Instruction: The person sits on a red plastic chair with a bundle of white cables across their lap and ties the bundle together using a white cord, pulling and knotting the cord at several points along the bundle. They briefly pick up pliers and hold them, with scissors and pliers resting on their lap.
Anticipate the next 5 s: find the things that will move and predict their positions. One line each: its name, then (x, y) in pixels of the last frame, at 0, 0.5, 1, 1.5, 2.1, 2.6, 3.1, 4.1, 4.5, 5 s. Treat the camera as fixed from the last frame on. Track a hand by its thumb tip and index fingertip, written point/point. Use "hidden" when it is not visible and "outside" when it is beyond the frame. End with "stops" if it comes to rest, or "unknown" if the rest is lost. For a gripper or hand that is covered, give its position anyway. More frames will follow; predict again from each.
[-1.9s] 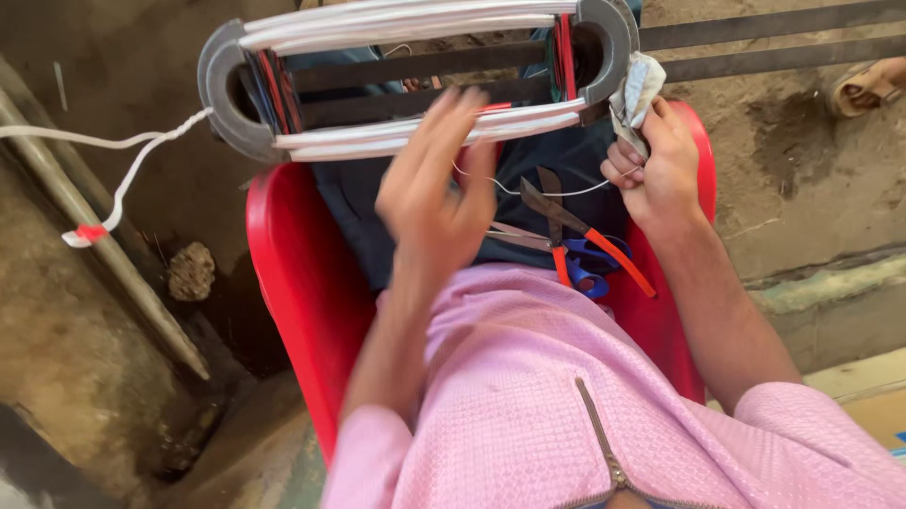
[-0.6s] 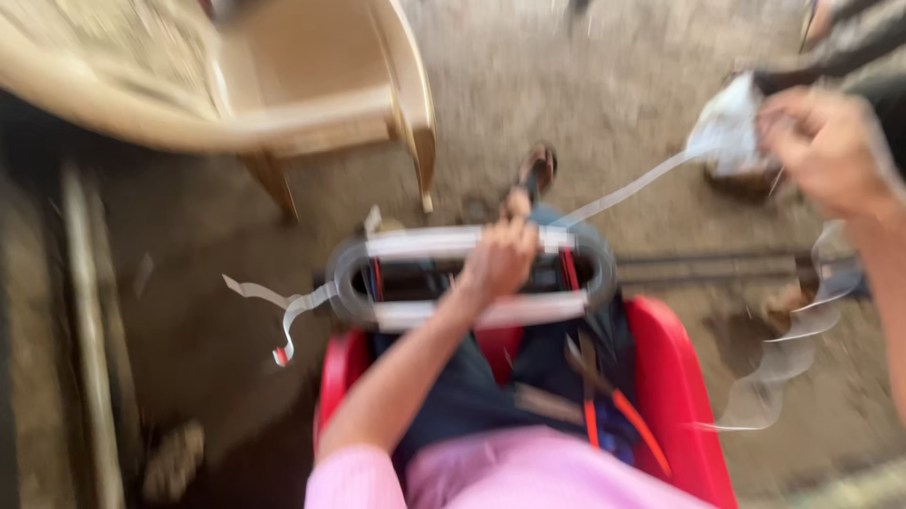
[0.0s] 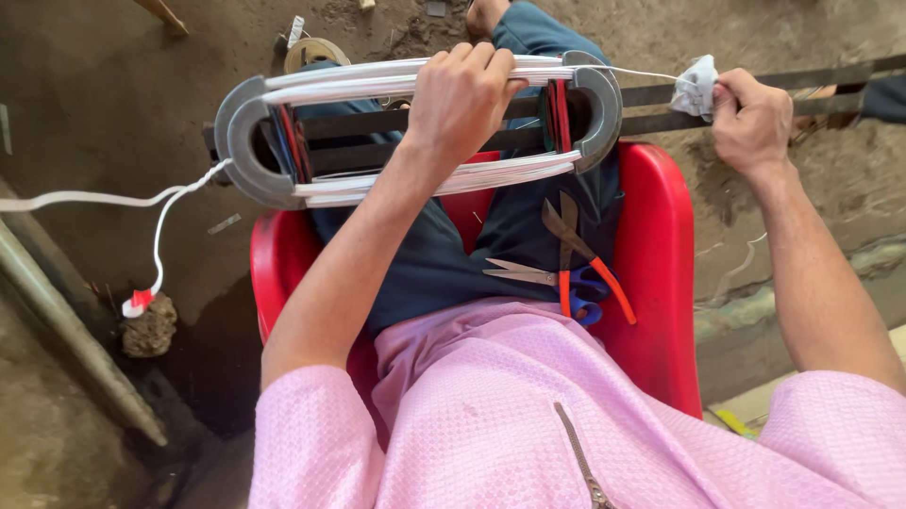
white wire coil on metal winding frame: (418, 130) (413, 108) (387, 91) (368, 29) outside outside outside outside outside (352, 49)
left hand: (525, 83)/(501, 76) (514, 60)/(496, 54) (491, 77)/(489, 63) (469, 10)/outside outside outside outside outside outside (440, 30)/(437, 25)
right hand: (717, 77)/(714, 83) (672, 122)/(669, 114) (554, 39)/(564, 13) outside outside outside (286, 7)/outside (277, 32)/(277, 27) (340, 19)/(338, 15) outside

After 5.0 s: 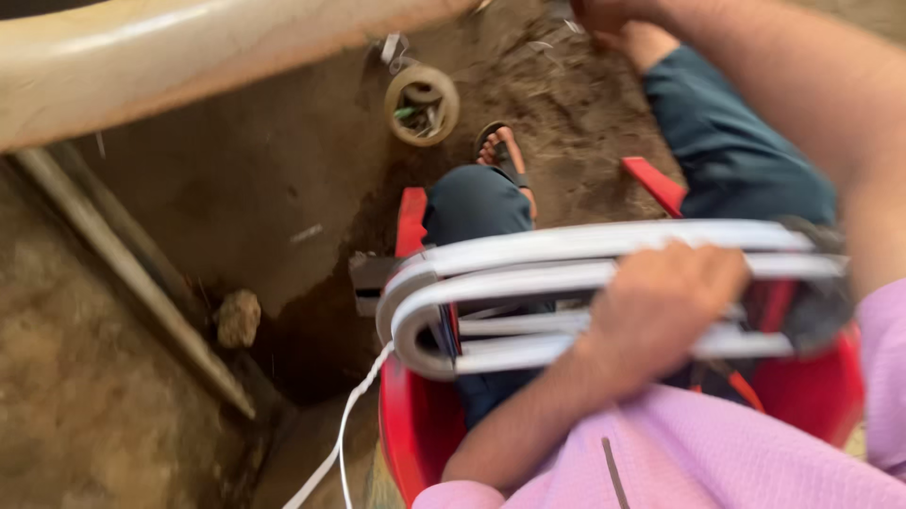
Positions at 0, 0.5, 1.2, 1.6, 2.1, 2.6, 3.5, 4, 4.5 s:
white wire coil on metal winding frame: (609, 300) (605, 316) (600, 338) (594, 331) (601, 327) (603, 305) (594, 332) (589, 363) (609, 384)
left hand: (718, 289)/(715, 283) (737, 302)/(713, 294) (747, 296)/(745, 274) (740, 286)/(719, 282) (736, 290)/(715, 290) (723, 272)/(704, 268) (726, 295)/(712, 275) (736, 323)/(715, 322) (718, 368)/(740, 369)

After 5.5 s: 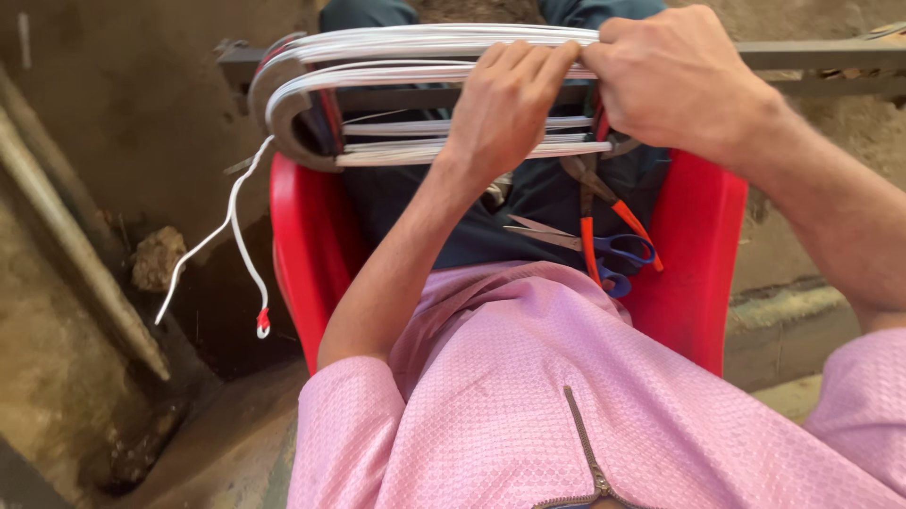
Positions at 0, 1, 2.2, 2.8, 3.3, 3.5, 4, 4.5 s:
white wire coil on metal winding frame: (450, 99) (459, 99) (468, 107) (462, 106) (458, 108) (456, 109) (453, 104) (465, 104)
thin white tying cord: hidden (578, 68) (574, 101) (588, 64) (564, 55) (568, 71) (575, 78) (571, 71)
left hand: (545, 85)/(569, 42) (562, 59)/(568, 46) (556, 96)/(563, 90) (557, 76)/(541, 69) (553, 69)/(565, 57) (551, 85)/(561, 74) (563, 81)/(571, 71) (584, 69)/(571, 62)
right hand: (608, 81)/(611, 70) (597, 97)/(590, 67) (585, 102)/(576, 81) (618, 66)/(604, 85) (574, 75)/(563, 85) (580, 77)/(578, 80) (595, 81)/(601, 75) (594, 47)/(589, 64)

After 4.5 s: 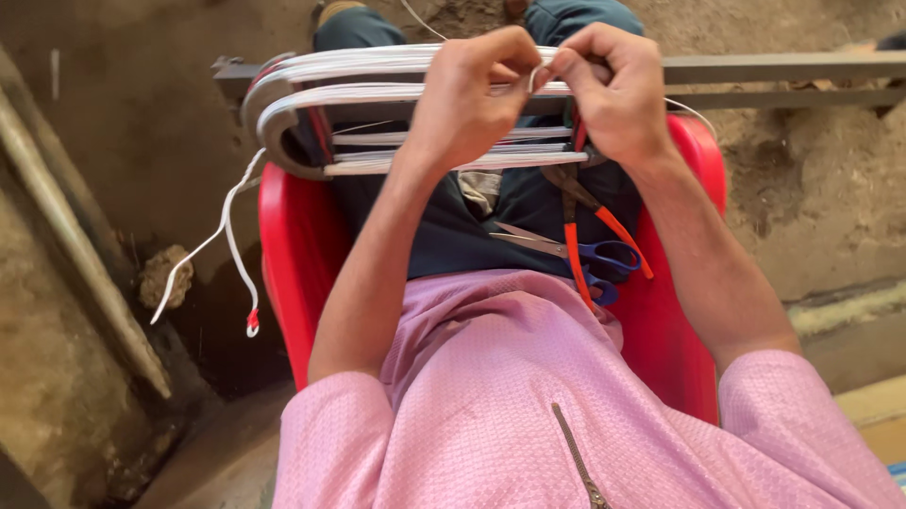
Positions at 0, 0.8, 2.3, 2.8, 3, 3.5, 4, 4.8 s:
white wire coil on metal winding frame: (436, 110) (435, 105) (448, 71) (447, 74) (447, 73) (448, 74) (454, 67) (445, 72)
thin white tying cord: (537, 75) (526, 62) outside outside outside (480, 4) outside outside
left hand: (546, 70)/(533, 65) (511, 18)/(511, 28) outside unknown
right hand: (560, 53)/(556, 69) (549, 65)/(553, 65) (516, 18)/(515, 9) (524, 41)/(517, 24) (521, 56)/(504, 22) (502, 14)/(490, 7) outside (507, 0)/(511, 4)

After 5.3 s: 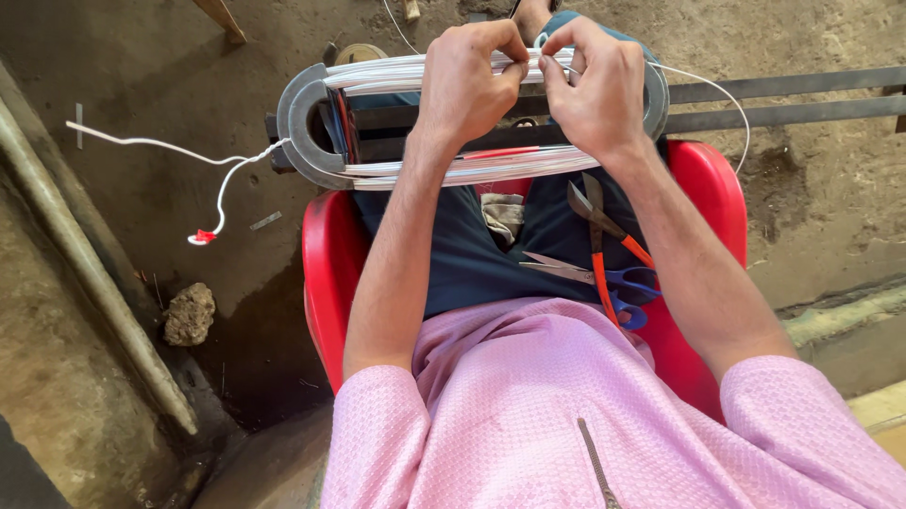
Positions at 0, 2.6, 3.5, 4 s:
thin white tying cord: (535, 57) hidden (513, 25) (517, 32)
orange-handled cutting pliers: (603, 226) (611, 243) (628, 204) (557, 125)
right hand: (545, 61)/(555, 55) (625, 272)/(622, 268) (645, 266)/(604, 208) (585, 187)/(531, 151)

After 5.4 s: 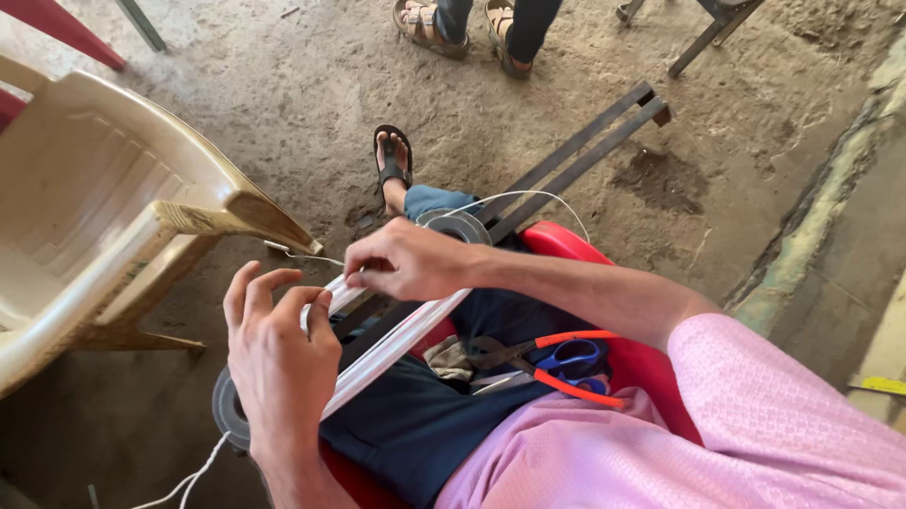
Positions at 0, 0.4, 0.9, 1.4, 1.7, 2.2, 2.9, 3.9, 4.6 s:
white wire coil on metal winding frame: (361, 328) (357, 320) (382, 329) (407, 334) (392, 342) (385, 345) (386, 344) (378, 349) (368, 348)
thin white tying cord: (323, 260) (320, 262) (320, 262) (422, 245) (417, 256) (402, 275) (407, 271) stops
left hand: (318, 299)/(317, 294) (342, 299)/(335, 281) (366, 347)/(358, 302) (387, 368)/(375, 331) (387, 354)/(386, 328) (383, 356)/(381, 331) (380, 354)/(382, 331) (381, 353)/(382, 333) (399, 368)/(388, 365)
right hand: (361, 280)/(349, 266) (419, 191)/(424, 191) (449, 237)/(456, 236) (485, 240)/(486, 244) (466, 252)/(466, 253) (427, 284)/(427, 282) (436, 273)/(433, 274) (433, 303)/(426, 305) (424, 301)/(421, 301)

